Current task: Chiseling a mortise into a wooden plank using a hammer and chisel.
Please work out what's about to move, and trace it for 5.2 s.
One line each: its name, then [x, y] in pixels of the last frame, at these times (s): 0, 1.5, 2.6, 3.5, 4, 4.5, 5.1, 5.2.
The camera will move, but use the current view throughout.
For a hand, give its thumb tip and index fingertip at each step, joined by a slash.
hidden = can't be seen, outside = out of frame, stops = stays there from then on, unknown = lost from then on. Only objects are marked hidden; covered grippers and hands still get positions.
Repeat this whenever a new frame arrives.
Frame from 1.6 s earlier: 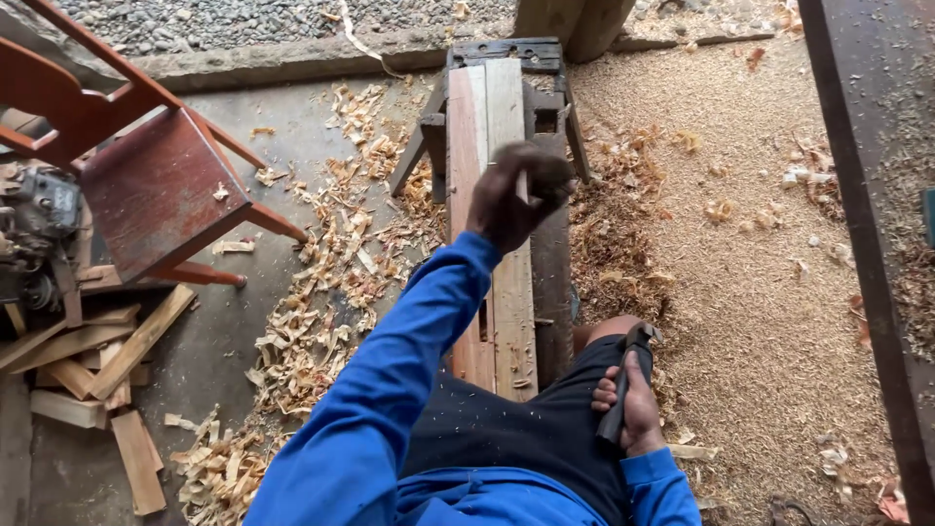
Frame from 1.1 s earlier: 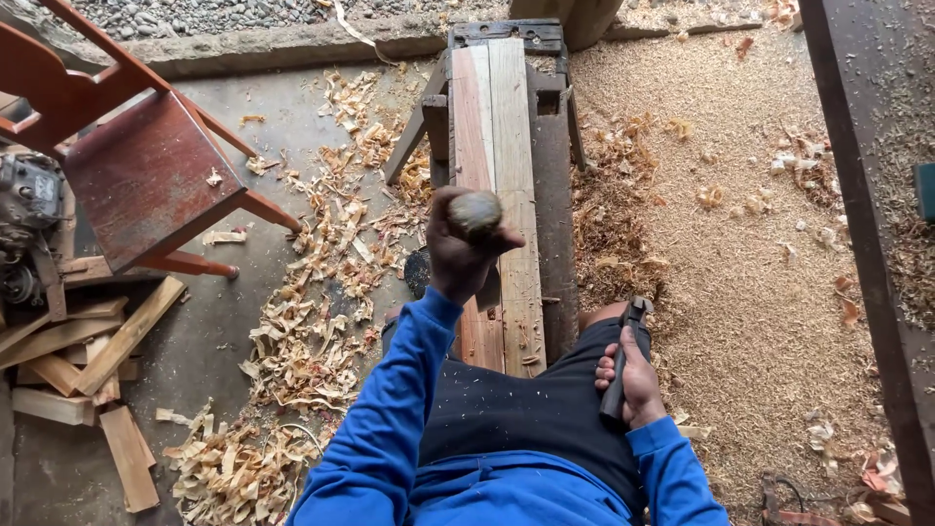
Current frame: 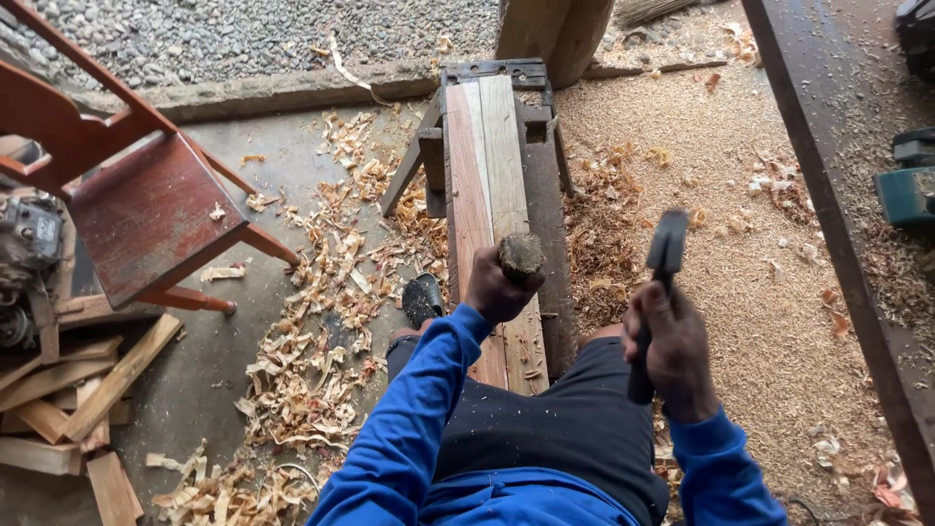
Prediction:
claw hammer with black handle: [657, 292] [621, 262] [791, 243] [641, 247] [631, 242] [608, 339] [617, 379] [611, 380]
wide chisel with thick wooden handle: [514, 267] [520, 252] [503, 262] [503, 255] [503, 276] [502, 201] [474, 259] [475, 265]
left hand: [543, 271]/[537, 258] [548, 256]/[540, 244] [531, 259]/[522, 258] [532, 259]/[526, 256] [530, 277]/[525, 272] [537, 192]/[519, 173] [510, 248]/[494, 238] [509, 253]/[495, 247]
right hand: [658, 288]/[634, 299] [615, 275]/[601, 282] [573, 278]/[589, 272] [648, 286]/[622, 274] [610, 298]/[614, 298] [597, 358]/[587, 356] [613, 380]/[604, 398] [608, 379]/[598, 397]

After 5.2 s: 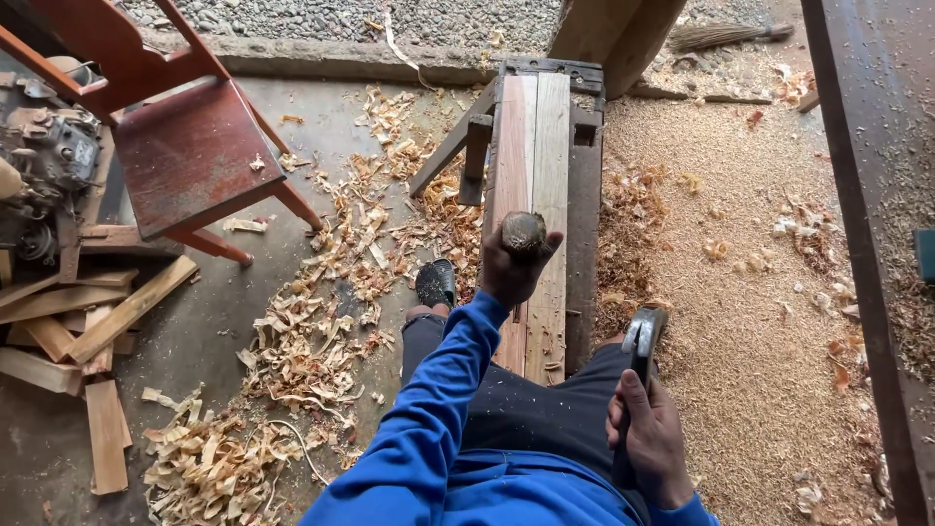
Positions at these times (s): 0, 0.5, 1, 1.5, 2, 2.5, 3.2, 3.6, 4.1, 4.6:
claw hammer with black handle: [636, 377] [794, 288] [807, 291] [821, 296] [649, 336] [668, 318] [659, 321] [669, 284] [672, 234] [647, 315]
wide chisel with thick wooden handle: [520, 245] [529, 251] [531, 254] [538, 259] [547, 266] [552, 262] [508, 268] [517, 261] [536, 260] [489, 258]
left hand: [558, 238]/[542, 231] [565, 245]/[552, 236] [560, 254]/[551, 238] [565, 260]/[556, 241] [552, 253]/[552, 235] [580, 274]/[571, 264] [544, 262]/[531, 256] [554, 257]/[541, 253] [564, 270]/[557, 256] [513, 244]/[510, 260]
right hand: [633, 375]/[619, 392] [703, 326]/[683, 295] [757, 299]/[695, 298] [640, 316]/[633, 294] [637, 344]/[630, 364] [661, 342]/[643, 348] [656, 342]/[634, 348] [662, 320]/[645, 320] [626, 307]/[634, 299] [631, 345]/[630, 347]

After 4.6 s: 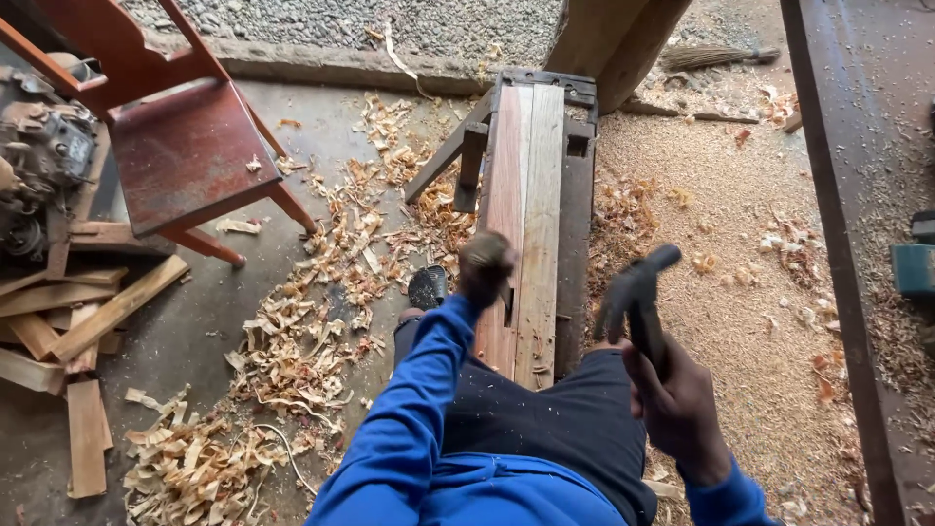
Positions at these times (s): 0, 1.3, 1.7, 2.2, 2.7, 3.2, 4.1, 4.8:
claw hammer with black handle: [643, 319] [641, 347] [651, 306] [672, 262] [654, 319] [636, 278] [526, 282] [633, 285]
wide chisel with thick wooden handle: [486, 263] [518, 266] [523, 270] [539, 274] [517, 292] [495, 282] [496, 295] [496, 291]
left hand: [511, 249]/[508, 265] [552, 266]/[539, 263] [557, 277]/[548, 267] [567, 282]/[560, 262] [543, 291]/[537, 280] [528, 283]/[506, 267] [534, 286]/[521, 266] [528, 286]/[510, 270]
right hand: [627, 348]/[626, 350] [639, 360]/[620, 370] [643, 338]/[627, 340] [609, 330]/[618, 306] [642, 345]/[636, 344] [628, 317]/[616, 301] [536, 317]/[554, 298] [603, 341]/[631, 310]

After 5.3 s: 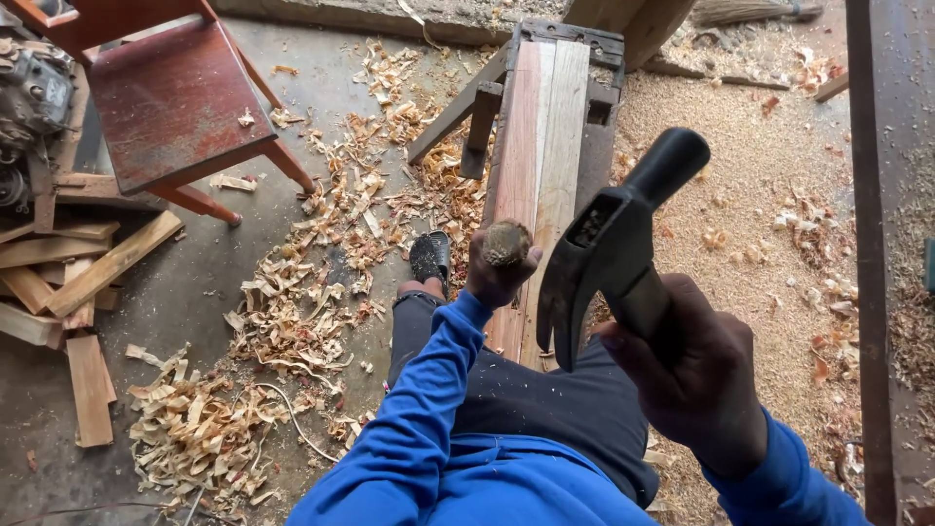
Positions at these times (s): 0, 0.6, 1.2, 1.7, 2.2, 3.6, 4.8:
claw hammer with black handle: [625, 263] [561, 255] [560, 266] [629, 292] [607, 279] [649, 318] [606, 256]
wide chisel with thick wooden handle: [504, 254] [498, 263] [528, 267] [514, 245] [515, 259] [528, 269] [488, 202]
left hand: [538, 253]/[528, 248] [519, 240]/[520, 225] [571, 265]/[563, 250] [553, 251]/[538, 232] [551, 257]/[535, 254] [563, 276]/[552, 260] [492, 206]/[511, 200]
right hand: [605, 327]/[625, 298] [572, 322]/[592, 292] [572, 314]/[580, 289] [620, 338]/[625, 330] [601, 328]/[611, 325] [636, 352]/[633, 362] [607, 310]/[623, 292]

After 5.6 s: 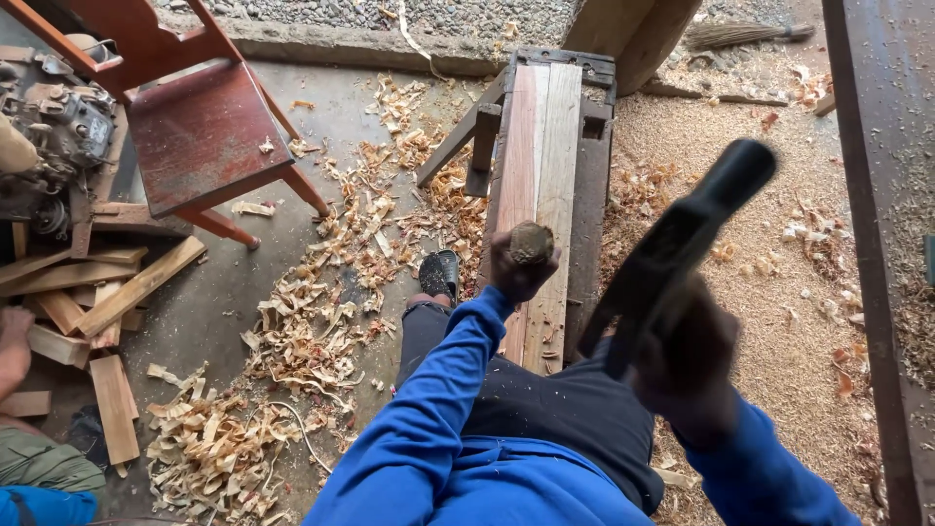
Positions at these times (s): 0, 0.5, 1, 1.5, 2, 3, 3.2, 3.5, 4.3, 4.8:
claw hammer with black handle: [665, 278] [600, 258] [644, 371] [664, 391] [659, 373] [665, 380] [662, 382] [660, 380] [645, 320] [554, 230]
wide chisel with thick wooden handle: [527, 254] [540, 250] [569, 310] [627, 224] [592, 210] stops
narrow chisel with wooden handle: hidden hidden hidden hidden [576, 321] [522, 202] [515, 218] [522, 222] [525, 240] [519, 254]
left hand: [557, 255]/[541, 238] [567, 264]/[560, 249] [570, 305]/[574, 288] [620, 263]/[629, 260] [585, 321]/[585, 311] [538, 178]/[529, 172] [543, 194]/[526, 200] [561, 211]/[540, 206] [557, 227]/[542, 224] [554, 231]/[539, 214]
right hand: [631, 315]/[640, 293] [593, 303]/[605, 294] [639, 366]/[628, 377] [675, 375]/[649, 386] [670, 358]/[644, 371] [676, 364]/[649, 379] [674, 362]/[647, 378] [671, 362]/[645, 380] [651, 316]/[630, 334] [564, 271]/[588, 262]

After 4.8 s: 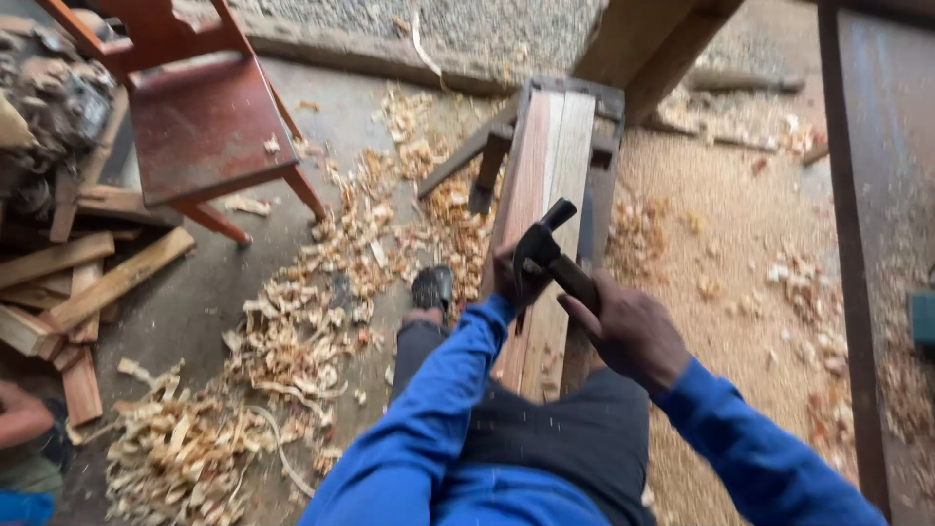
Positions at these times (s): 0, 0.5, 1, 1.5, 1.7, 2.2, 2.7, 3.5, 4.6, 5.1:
claw hammer with black handle: [562, 266] [583, 272] [645, 365] [692, 281] [619, 264] [642, 371] [642, 365] [632, 370] [632, 371] [629, 364]
narrow chisel with wooden handle: [523, 282] [541, 287] [538, 257] [563, 247] [541, 300] [549, 244] [547, 191] [548, 202] [546, 237] [545, 209]
left hand: [559, 263]/[546, 244] [570, 274]/[560, 274] [574, 248]/[558, 249] [590, 242]/[577, 239] [573, 288]/[560, 287] [582, 226]/[567, 230] [572, 186]/[556, 193] [578, 188]/[549, 188] [579, 224]/[563, 217] [569, 198]/[552, 197]
right hand: [569, 308]/[594, 300] [588, 308]/[610, 307] [640, 368]/[623, 383] [676, 297]/[654, 285] [617, 294]/[623, 294] [641, 367]/[627, 384] [647, 356]/[627, 371] [640, 358]/[618, 372] stops

